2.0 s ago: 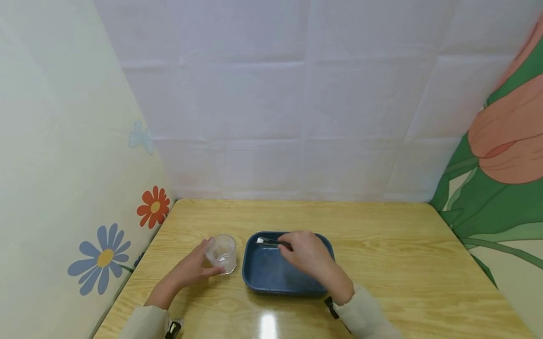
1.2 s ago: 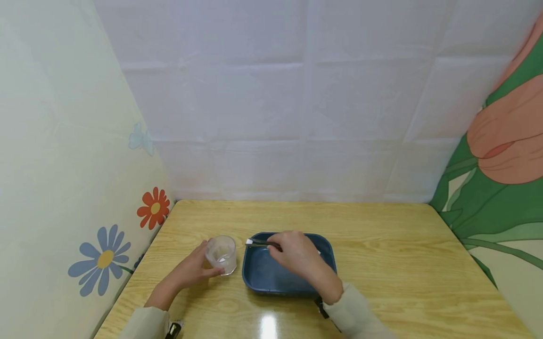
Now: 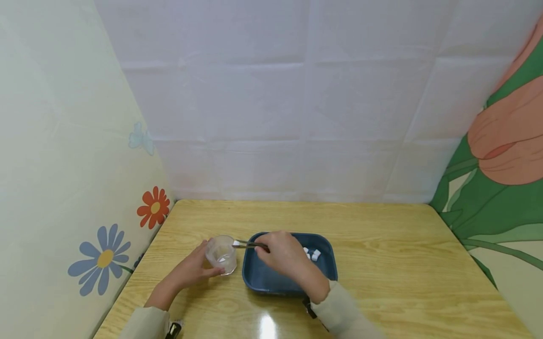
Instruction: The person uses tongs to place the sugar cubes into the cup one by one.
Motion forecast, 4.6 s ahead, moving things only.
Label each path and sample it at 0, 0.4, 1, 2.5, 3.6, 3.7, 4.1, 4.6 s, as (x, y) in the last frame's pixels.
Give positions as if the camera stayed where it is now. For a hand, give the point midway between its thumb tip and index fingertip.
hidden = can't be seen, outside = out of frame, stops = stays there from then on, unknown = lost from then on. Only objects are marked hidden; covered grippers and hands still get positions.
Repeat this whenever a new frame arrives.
black tongs: (254, 245) (250, 246) (245, 247) (235, 251) (233, 253) stops
white sugar cube: (236, 243) (233, 244) (228, 246) (220, 251) (219, 254) stops
right hand: (255, 250) (251, 250) (246, 251) (238, 258) (235, 259) stops

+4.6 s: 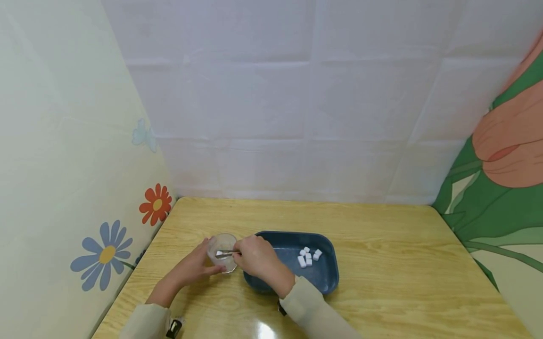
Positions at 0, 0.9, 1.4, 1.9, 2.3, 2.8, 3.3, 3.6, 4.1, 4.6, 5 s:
black tongs: (232, 251) (230, 251) (230, 252) (230, 252) (230, 252) (231, 251) (235, 249) (238, 249) (244, 246) (250, 244) (254, 243)
right hand: (235, 259) (233, 259) (233, 260) (234, 260) (235, 261) (235, 260) (236, 257) (240, 257) (245, 254) (251, 250) (256, 250)

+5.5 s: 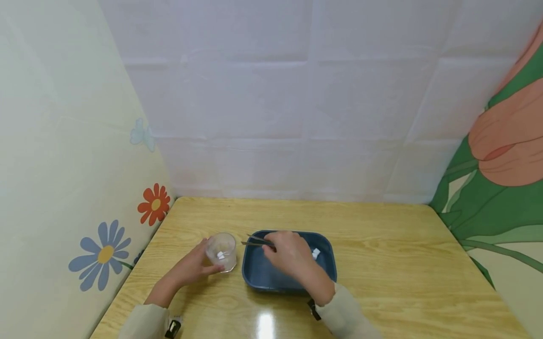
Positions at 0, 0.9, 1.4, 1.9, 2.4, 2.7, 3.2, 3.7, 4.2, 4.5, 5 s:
black tongs: (262, 242) (279, 240) (287, 239) (295, 240) (301, 241) (305, 242) (309, 246) (312, 251) (312, 255) stops
right hand: (263, 248) (280, 245) (289, 244) (298, 246) (304, 246) (307, 247) (311, 251) (314, 257) (315, 261) stops

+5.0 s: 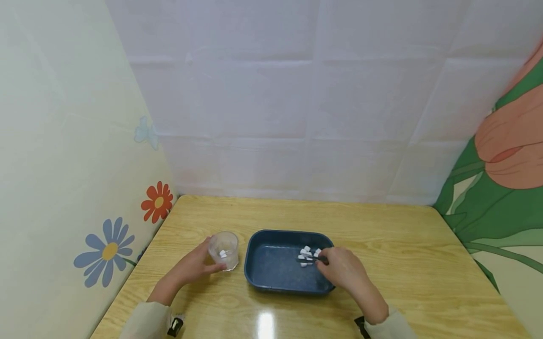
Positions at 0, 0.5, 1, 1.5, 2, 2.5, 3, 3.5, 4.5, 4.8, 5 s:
black tongs: (316, 258) (317, 258) (316, 258) (316, 258) (316, 256) (314, 254) (310, 253) (307, 251) (299, 247) stops
white sugar cube: (301, 257) (301, 257) (301, 257) (300, 256) (300, 254) (297, 251) (293, 249) (290, 247) (282, 244) stops
right hand: (318, 265) (319, 264) (318, 264) (318, 264) (318, 262) (316, 259) (313, 257) (310, 255) (303, 252) stops

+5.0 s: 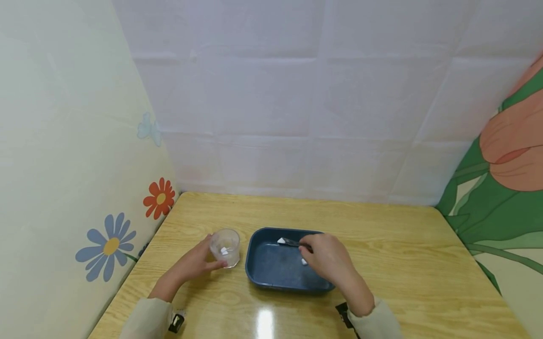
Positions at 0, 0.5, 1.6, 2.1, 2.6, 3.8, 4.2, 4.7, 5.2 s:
black tongs: (298, 245) (294, 243) (285, 240) (279, 240) (274, 239) (261, 238) (256, 240) (249, 241) (244, 244)
white sugar cube: (281, 241) (277, 239) (266, 237) (260, 236) (255, 235) (241, 235) (236, 236) (230, 238) (226, 241)
right hand: (301, 250) (297, 248) (285, 245) (281, 246) (275, 244) (262, 243) (256, 244) (249, 245) (245, 248)

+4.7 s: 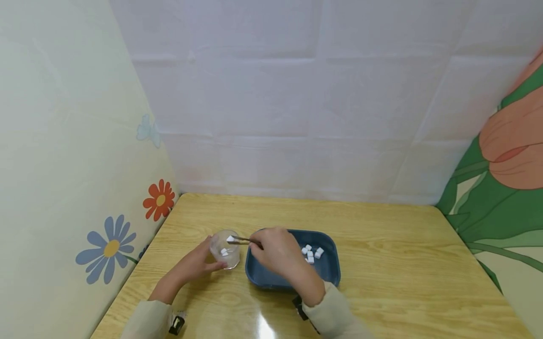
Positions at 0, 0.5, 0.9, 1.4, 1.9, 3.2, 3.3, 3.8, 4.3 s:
black tongs: (249, 242) (243, 245) (240, 246) (238, 248) (237, 248) stops
white sugar cube: (230, 239) (226, 242) (224, 245) stops
right hand: (249, 246) (244, 249) (242, 251) (241, 253) stops

